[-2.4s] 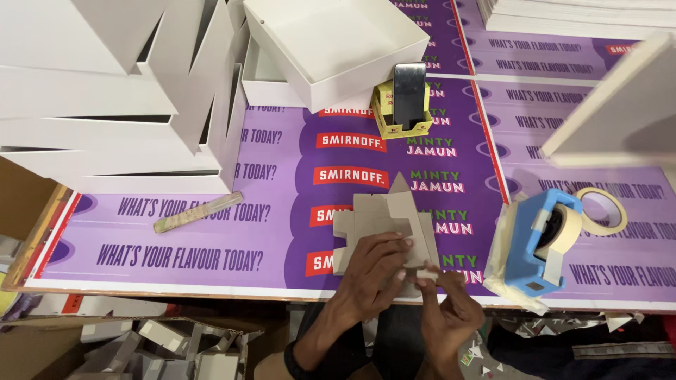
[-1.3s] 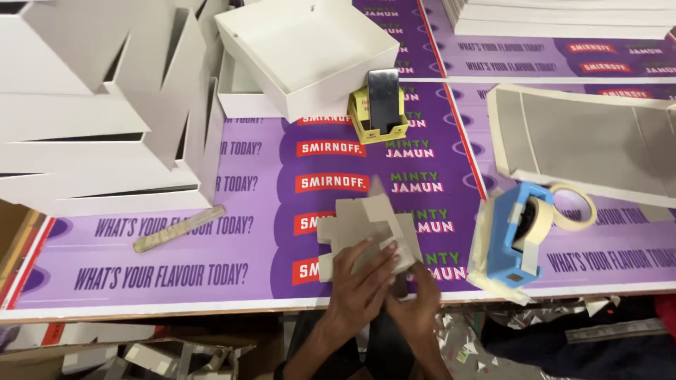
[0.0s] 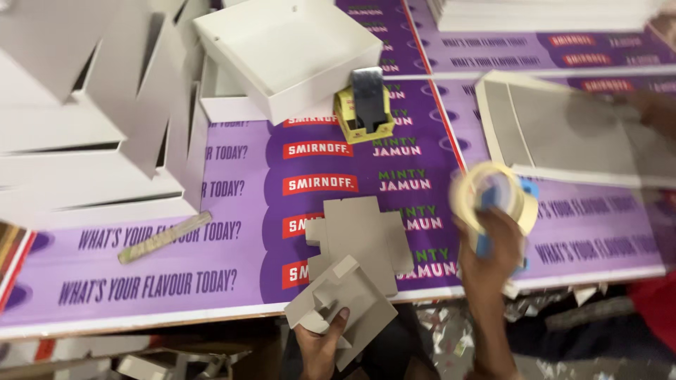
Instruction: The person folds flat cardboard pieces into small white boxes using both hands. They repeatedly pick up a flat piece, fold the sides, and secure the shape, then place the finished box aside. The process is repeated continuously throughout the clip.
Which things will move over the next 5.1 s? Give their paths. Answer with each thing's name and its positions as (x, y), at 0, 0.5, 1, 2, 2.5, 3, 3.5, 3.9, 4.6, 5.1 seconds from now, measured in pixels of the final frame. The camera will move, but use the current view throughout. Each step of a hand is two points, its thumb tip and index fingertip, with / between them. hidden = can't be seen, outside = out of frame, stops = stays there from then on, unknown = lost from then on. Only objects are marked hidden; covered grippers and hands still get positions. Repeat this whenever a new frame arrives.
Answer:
small grey cardboard box: (342, 310) (360, 280) (389, 235) (371, 227) (373, 224) (371, 225) (369, 215) (368, 217) (367, 216) (363, 212)
roll of masking tape: (487, 197) (399, 189) (399, 189) (399, 189) (399, 189) (446, 174) stops
short strip of masking tape: hidden hidden hidden hidden hidden hidden hidden (507, 254) (557, 233) (565, 286)
short strip of masking tape: hidden hidden hidden hidden hidden hidden hidden hidden (503, 242) (523, 286)
left hand: (343, 311)/(327, 290) (372, 305)/(351, 275) (386, 271)/(383, 246) (386, 262)/(388, 250) (388, 264)/(389, 251) (386, 261)/(386, 250) (381, 253)/(381, 244) (380, 253)/(380, 244) (380, 251)/(379, 245) (374, 252)/(377, 243)
right hand: (461, 225)/(477, 214) (363, 338)/(376, 299) (401, 268)/(396, 254) (393, 260)/(388, 256) (433, 228)/(412, 224) (442, 204)/(457, 174) (535, 253)/(527, 241) (503, 267)/(502, 270) (508, 246)/(550, 235) (526, 290)/(570, 280)

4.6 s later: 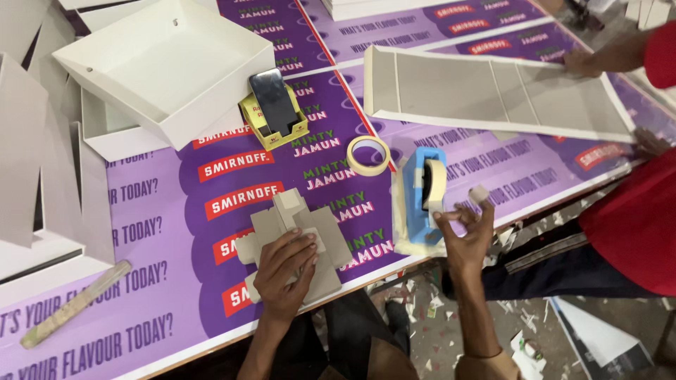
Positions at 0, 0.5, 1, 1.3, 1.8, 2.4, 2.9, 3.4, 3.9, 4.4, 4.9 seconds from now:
small grey cardboard box: (296, 224) (291, 221) (303, 237) (307, 237) (309, 235) (303, 248) (305, 238) (304, 241) (309, 242) (311, 238) (333, 228)
short strip of masking tape: (478, 195) (493, 243) (381, 228) (365, 225) (362, 225) (374, 239) (332, 247) (354, 250) (333, 276) hidden hidden
short strip of masking tape: (435, 214) (460, 252) (330, 269) (327, 262) hidden hidden hidden hidden hidden hidden hidden
left hand: (317, 256)/(314, 250) (311, 259)/(312, 249) (303, 291)/(312, 244) (314, 290)/(320, 250) (310, 273)/(314, 243) (283, 291)/(260, 273) (304, 287)/(291, 270) (303, 275)/(304, 265) (298, 290)/(297, 270) (322, 280)/(320, 251) (291, 302)/(259, 271)
right hand: (440, 217)/(473, 198) (464, 254)/(497, 236) (333, 272)/(372, 218) (328, 266)/(355, 226) (326, 271)/(353, 226) (322, 275)/(370, 220) (320, 276)/(325, 232) (322, 273)/(340, 228) (333, 279)/(370, 234) (330, 271)/(355, 236) (342, 259)/(378, 222)

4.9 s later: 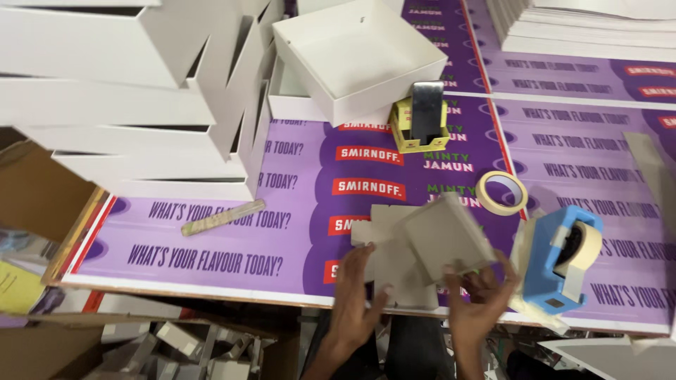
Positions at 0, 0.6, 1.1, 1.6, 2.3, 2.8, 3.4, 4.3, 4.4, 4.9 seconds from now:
small grey cardboard box: (391, 253) (391, 253) (405, 261) (401, 302) (433, 328) (425, 246) (424, 240) (446, 229) (447, 226) (457, 214)
short strip of masking tape: hidden hidden hidden hidden hidden hidden hidden hidden (565, 280) (557, 299)
left hand: (388, 287)/(369, 249) (357, 283)/(360, 264) (391, 297)/(344, 235) (366, 284)/(374, 279) (404, 292)/(410, 278) (429, 284)/(437, 268) (420, 284)/(421, 271) (416, 278)/(419, 268) (414, 276)/(418, 267) (413, 273)/(416, 264)
right hand: (448, 270)/(496, 251) (429, 274)/(464, 255) (443, 278)/(460, 256) (443, 328)/(435, 306) (443, 324)/(454, 308) (440, 275)/(429, 267) (421, 282)/(435, 273) (589, 290)/(588, 282) (579, 282)/(574, 275) (550, 315)/(548, 314)

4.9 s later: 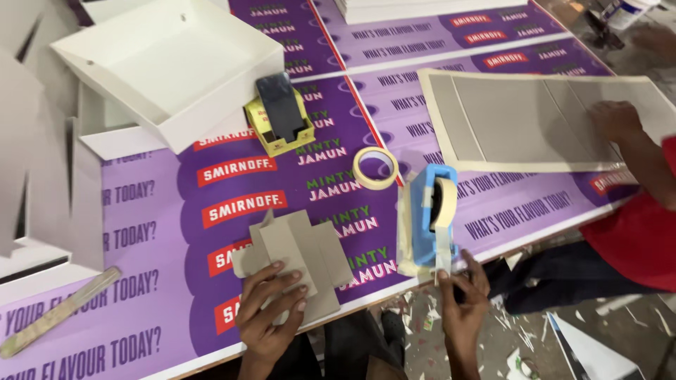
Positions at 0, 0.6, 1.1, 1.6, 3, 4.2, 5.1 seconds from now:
small grey cardboard box: (285, 256) (283, 257) (281, 255) (288, 267) (278, 278) (297, 268) (295, 254)
short strip of masking tape: (444, 259) (492, 219) (492, 266) (374, 256) (357, 286) (354, 316) hidden
short strip of masking tape: hidden (440, 234) (453, 277) (315, 301) hidden hidden hidden
left hand: (303, 296)/(301, 287) (302, 294)/(300, 286) (299, 295)/(301, 283) (308, 333)/(301, 290) (256, 318)/(223, 298) (304, 310)/(301, 305) (313, 303)/(312, 292)
right hand: (442, 276)/(441, 274) (446, 235)/(485, 213) (455, 282)/(485, 263) (317, 300)/(370, 244) (318, 308)/(351, 263) (350, 311)/(346, 299) (322, 302)/(323, 322)

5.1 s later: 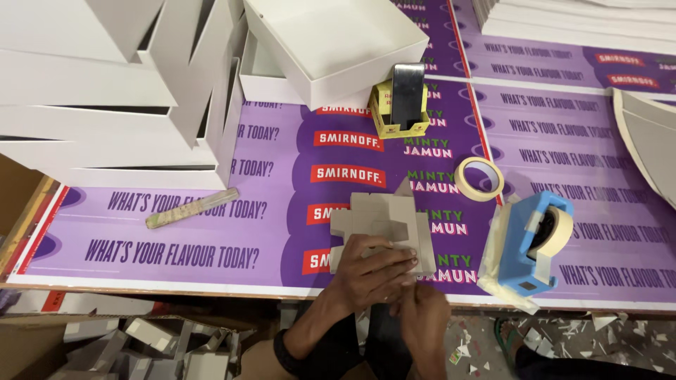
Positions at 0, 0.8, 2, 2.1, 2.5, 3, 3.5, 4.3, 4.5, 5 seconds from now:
small grey cardboard box: (397, 230) (413, 308) (395, 229) (394, 231) (396, 227) (397, 226) (394, 222) (397, 221) (396, 222) (402, 234)
short strip of masking tape: hidden hidden hidden hidden hidden (539, 266) (565, 303) (612, 313) (602, 308) (477, 243)
short strip of masking tape: hidden hidden hidden hidden hidden hidden hidden (542, 284) (555, 317) (415, 281)
left hand: (410, 275)/(413, 265) (400, 313)/(407, 263) (404, 266)/(414, 257) (404, 267)/(415, 256) (410, 270)/(419, 258) (409, 266)/(414, 257) (407, 265)/(412, 256) (404, 267)/(412, 256) (407, 267)/(413, 255) (409, 287)/(402, 259)
right hand: (405, 283)/(399, 301) (445, 326)/(451, 296) (410, 269)/(409, 261) (409, 270)/(409, 261) (440, 293)/(461, 267) (546, 271)/(540, 270) (562, 302)/(567, 303) (547, 304)/(595, 300) (560, 319)/(611, 313) (419, 286)/(485, 246)

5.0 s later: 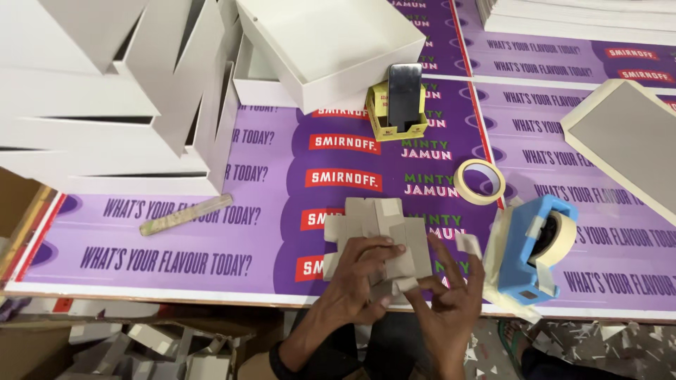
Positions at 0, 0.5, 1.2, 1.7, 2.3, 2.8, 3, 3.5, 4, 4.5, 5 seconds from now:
small grey cardboard box: (389, 236) (389, 235) (364, 247) (397, 246) (400, 249) (400, 246) (401, 244) (407, 252) hidden hidden hidden
grey cardboard box blank: (357, 226) (357, 226) (357, 226) (357, 226) (357, 226) (357, 226) (357, 226) (357, 226) (357, 226) (388, 262) (372, 282)
short strip of masking tape: (468, 245) (437, 250) (428, 240) (441, 278) (420, 305) (409, 293) hidden hidden hidden hidden hidden
left hand: (396, 291)/(388, 263) (393, 279)/(397, 251) (344, 270)/(333, 251) (388, 292)/(386, 274) (395, 295)/(392, 285) (407, 309)/(411, 270) (415, 306)/(417, 273) (356, 300)/(345, 263) (335, 279)/(336, 258) (350, 285)/(324, 243) (335, 277)/(345, 259)
right hand: (408, 289)/(476, 248) (401, 278)/(441, 251) (381, 281)/(430, 239) (399, 287)/(430, 257) (425, 307)/(428, 292) (414, 294)/(441, 267) (410, 288)/(427, 269) (413, 291)/(458, 256) (327, 340)/(342, 292) (430, 279)/(456, 254) (410, 338)/(423, 294)

